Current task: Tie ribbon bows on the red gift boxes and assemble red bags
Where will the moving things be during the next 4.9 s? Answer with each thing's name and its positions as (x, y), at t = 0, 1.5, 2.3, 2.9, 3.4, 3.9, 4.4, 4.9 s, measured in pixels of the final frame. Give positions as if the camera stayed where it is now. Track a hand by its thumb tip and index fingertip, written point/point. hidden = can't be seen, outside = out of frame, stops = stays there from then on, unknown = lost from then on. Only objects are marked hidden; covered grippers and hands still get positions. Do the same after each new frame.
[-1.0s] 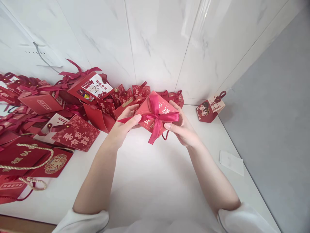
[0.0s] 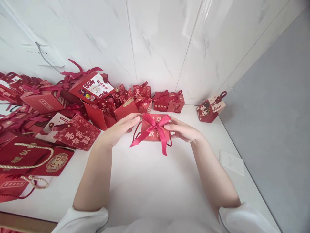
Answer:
red gift box with double-happiness label, ribbon bow and red cord handles: (155, 127) (155, 111) (150, 112) (152, 115) (153, 112) (150, 113) (157, 117) (158, 118)
left hand: (140, 120)/(145, 116) (150, 120)/(143, 104) (142, 113)/(148, 109) (144, 115)/(148, 112) (147, 114)/(148, 108) (138, 107)/(153, 114) (150, 112)/(166, 118) (149, 113)/(165, 119)

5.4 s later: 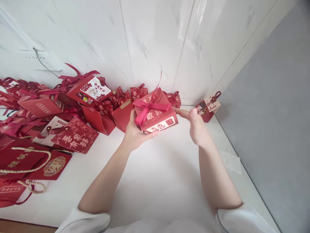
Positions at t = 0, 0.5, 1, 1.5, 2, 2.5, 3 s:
red gift box with double-happiness label, ribbon bow and red cord handles: (156, 113) (157, 120) (143, 138) (156, 138) (156, 142) stops
left hand: (161, 132)/(147, 108) (156, 140)/(136, 114) (149, 159)/(132, 141) (134, 136)/(130, 125) (158, 134)/(153, 134) (151, 136)/(143, 141) (151, 161)/(136, 135)
right hand: (191, 109)/(170, 108) (168, 117)/(163, 121) (162, 126)/(160, 129) (165, 122)/(161, 126) stops

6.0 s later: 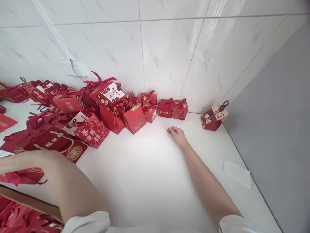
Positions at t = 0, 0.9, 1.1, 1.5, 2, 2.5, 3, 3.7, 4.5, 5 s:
red gift box with double-happiness label, ribbon bow and red cord handles: (16, 194) (16, 194) (16, 194) (16, 194) (16, 194) (16, 194) (16, 194) (48, 189) (114, 165) (135, 157)
dark red gift box with ribbon bow and gold rope handles: (49, 140) (49, 140) (34, 142) (137, 144) (161, 150) (164, 136) (168, 132) stops
right hand: (169, 128)/(168, 132) (169, 130)/(167, 133) (169, 130)/(167, 133) (168, 129)/(166, 131) (172, 132)/(170, 131) (163, 141)/(165, 121) (148, 137)/(146, 122) (39, 206)/(34, 168) (132, 162)/(132, 160) (133, 194)/(127, 182)

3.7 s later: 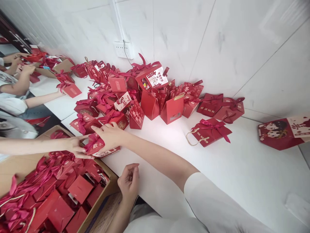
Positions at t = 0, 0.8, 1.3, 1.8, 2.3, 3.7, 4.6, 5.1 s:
red gift box with double-happiness label, ribbon bow and red cord handles: (103, 145) (168, 146) (191, 145) (193, 140) (194, 137) (188, 135) (185, 145) (125, 134)
left hand: (137, 168)/(137, 166) (149, 148)/(147, 141) (179, 130)/(178, 123) (176, 140)/(177, 118) (171, 144)/(176, 121) (180, 138)/(180, 126) (167, 128)/(175, 125) (162, 118)/(165, 118)
right hand: (96, 154)/(93, 126) (176, 148)/(173, 146) (171, 177)/(165, 163) (181, 147)/(178, 131) (189, 144)/(189, 127) (166, 152)/(163, 153) (184, 171)/(185, 129) (122, 153)/(139, 110)

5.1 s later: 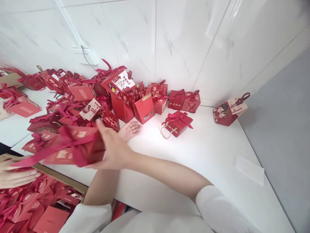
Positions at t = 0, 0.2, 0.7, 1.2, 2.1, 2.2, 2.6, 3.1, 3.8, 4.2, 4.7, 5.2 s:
red gift box with double-happiness label, ribbon bow and red cord handles: (77, 148) (48, 155) (41, 166) hidden hidden hidden hidden hidden hidden hidden hidden hidden
dark red gift box with ribbon bow and gold rope handles: (178, 124) (178, 124) (178, 124) (178, 124) (159, 144) (160, 142) (159, 140) (160, 142) (160, 144) (160, 145) (160, 144) (157, 152)
left hand: (134, 122)/(139, 122) (133, 121)/(139, 123) (132, 121)/(138, 122) (134, 122)/(139, 123) (156, 137)/(154, 138) (155, 137)/(153, 138) (155, 136)/(155, 131) (155, 137)/(159, 127) (163, 137)/(161, 129) (164, 138)/(162, 129) (163, 142)/(161, 128) (152, 152)/(150, 128)
right hand: (87, 168)/(99, 120) (55, 175)/(72, 128) (43, 184)/(59, 141) (122, 141)/(120, 121) (176, 153)/(171, 151) (165, 158)/(159, 151) (161, 154)/(150, 144) (168, 152)/(177, 158) (185, 141)/(180, 149) (168, 160)/(169, 169) (168, 151)/(172, 154) (173, 156)/(172, 170)

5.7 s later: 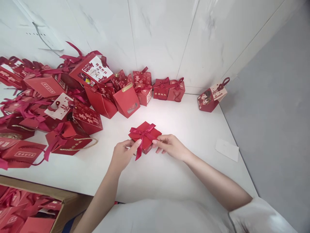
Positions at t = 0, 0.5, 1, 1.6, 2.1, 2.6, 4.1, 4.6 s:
dark red gift box with ribbon bow and gold rope handles: (145, 137) (147, 130) (147, 130) (147, 129) (147, 131) (146, 131) (170, 115) (170, 115)
left hand: (141, 142)/(137, 150) (140, 148)/(137, 150) (150, 124)/(143, 116) (149, 125)/(143, 118) (133, 127)/(130, 132) (136, 134)/(135, 141) unknown
right hand: (153, 141)/(153, 149) (159, 130)/(158, 138) (156, 126)/(158, 134) (158, 129)/(158, 134) (152, 119)/(154, 114) (144, 127)/(145, 118) (148, 120)/(147, 108) (153, 117)/(152, 105)

